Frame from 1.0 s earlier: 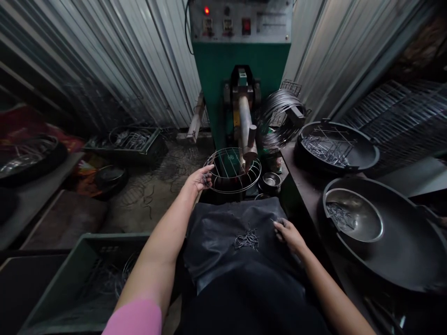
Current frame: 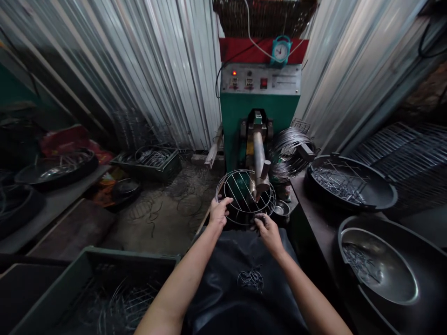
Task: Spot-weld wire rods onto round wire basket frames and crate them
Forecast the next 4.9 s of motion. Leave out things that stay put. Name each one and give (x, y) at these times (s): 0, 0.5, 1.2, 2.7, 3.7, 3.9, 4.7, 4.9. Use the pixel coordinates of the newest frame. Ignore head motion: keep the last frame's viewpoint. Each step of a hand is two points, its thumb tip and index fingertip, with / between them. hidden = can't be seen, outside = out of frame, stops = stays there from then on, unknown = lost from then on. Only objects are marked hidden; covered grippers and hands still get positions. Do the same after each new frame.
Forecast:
left hand: (232, 199)/(223, 196) (231, 198)/(222, 197) (235, 193)/(227, 193) (225, 191)/(222, 198) (231, 197)/(223, 196) (231, 196)/(222, 196) (232, 192)/(224, 197) (228, 190)/(224, 193)
right hand: (255, 218)/(254, 219) (254, 216)/(253, 217) (258, 211)/(257, 212) (282, 252)/(279, 246) (257, 215)/(255, 215) (257, 214)/(255, 214) (259, 207)/(258, 207) (282, 230)/(279, 226)

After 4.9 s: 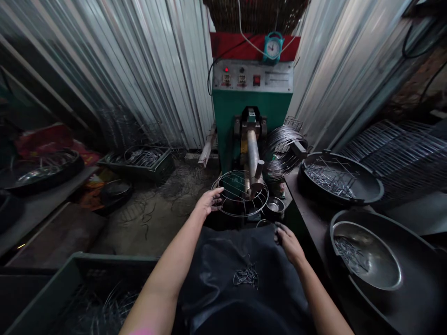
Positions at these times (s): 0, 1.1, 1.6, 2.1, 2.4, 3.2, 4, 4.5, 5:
left hand: (222, 189)/(218, 193) (217, 194)/(210, 197) (216, 196)/(208, 198) (218, 197)/(210, 199) (218, 197)/(210, 199) (224, 194)/(215, 191) (224, 191)/(216, 192) (225, 192)/(216, 195) (224, 193)/(216, 196)
right hand: (276, 227)/(273, 223) (271, 253)/(272, 248) (274, 253)/(273, 250) (273, 251)/(275, 251) (275, 254)/(279, 255) (252, 213)/(250, 214) (252, 208)/(250, 208) (252, 205)/(251, 206) (260, 216)/(256, 210)

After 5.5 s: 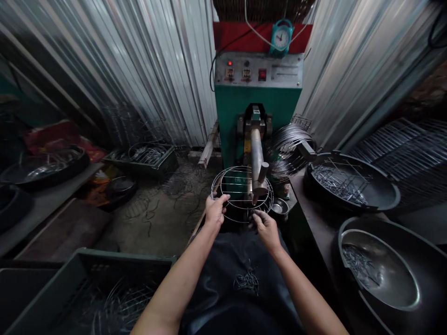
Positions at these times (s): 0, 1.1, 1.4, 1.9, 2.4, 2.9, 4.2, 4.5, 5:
handful of short wire rods: hidden hidden hidden hidden hidden (366, 271) (359, 260) (325, 248) (249, 281)
left hand: (229, 195)/(218, 194) (230, 198)/(219, 197) (230, 196)/(219, 197) (230, 195)/(222, 196) (202, 213)/(209, 216) (194, 236)/(196, 237) (198, 237)/(196, 234) stops
right hand: (253, 215)/(250, 214) (256, 218)/(254, 218) (255, 216)/(253, 216) (255, 211)/(253, 212) (304, 257)/(301, 248) (375, 277)/(372, 271) (359, 257)/(357, 247) (318, 255)/(314, 248) (254, 289)/(254, 281)

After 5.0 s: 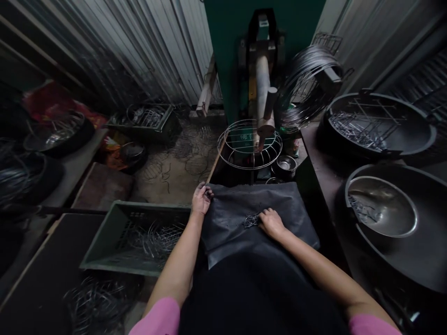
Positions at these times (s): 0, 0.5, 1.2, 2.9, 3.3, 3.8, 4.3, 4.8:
left hand: (206, 186)/(204, 183) (204, 186)/(202, 184) (205, 188)/(203, 184) (229, 137)/(222, 140) (228, 146)/(219, 150) (233, 144)/(222, 146) (235, 144)/(225, 146) (236, 142)/(226, 147)
right hand: (261, 224)/(261, 219) (258, 222)/(257, 223) (279, 222)/(275, 225) (292, 203)/(291, 203) (288, 188)/(286, 186) (261, 166)/(259, 166) (262, 163)/(260, 164) (263, 157)/(262, 159)

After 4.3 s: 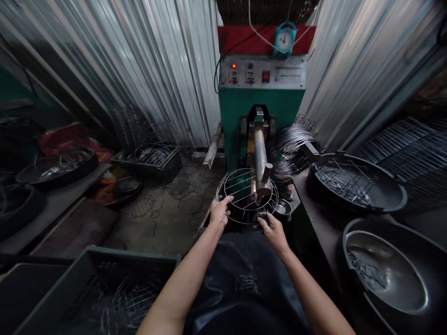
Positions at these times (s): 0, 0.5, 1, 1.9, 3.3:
right hand: (258, 217)/(256, 217) (259, 212)/(258, 213) (270, 211)/(266, 208) (286, 250)/(284, 249) (259, 213)/(257, 215)

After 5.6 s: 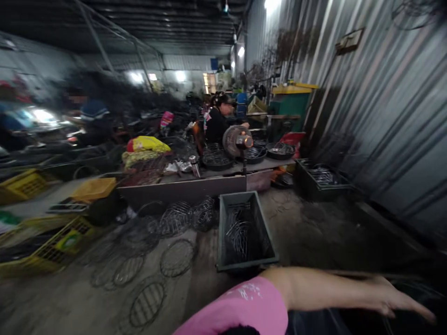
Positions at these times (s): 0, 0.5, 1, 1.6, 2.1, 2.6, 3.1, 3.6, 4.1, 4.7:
round wire basket frame: hidden (435, 330) (429, 326) outside outside outside outside outside outside outside
left hand: (390, 244)/(385, 255) (404, 292)/(380, 277) (392, 290)/(367, 272) (402, 300)/(376, 278) (413, 302)/(386, 281) (413, 298)/(387, 281) (414, 298)/(387, 282) (412, 299)/(384, 283) (417, 306)/(387, 288) (435, 314)/(396, 287)

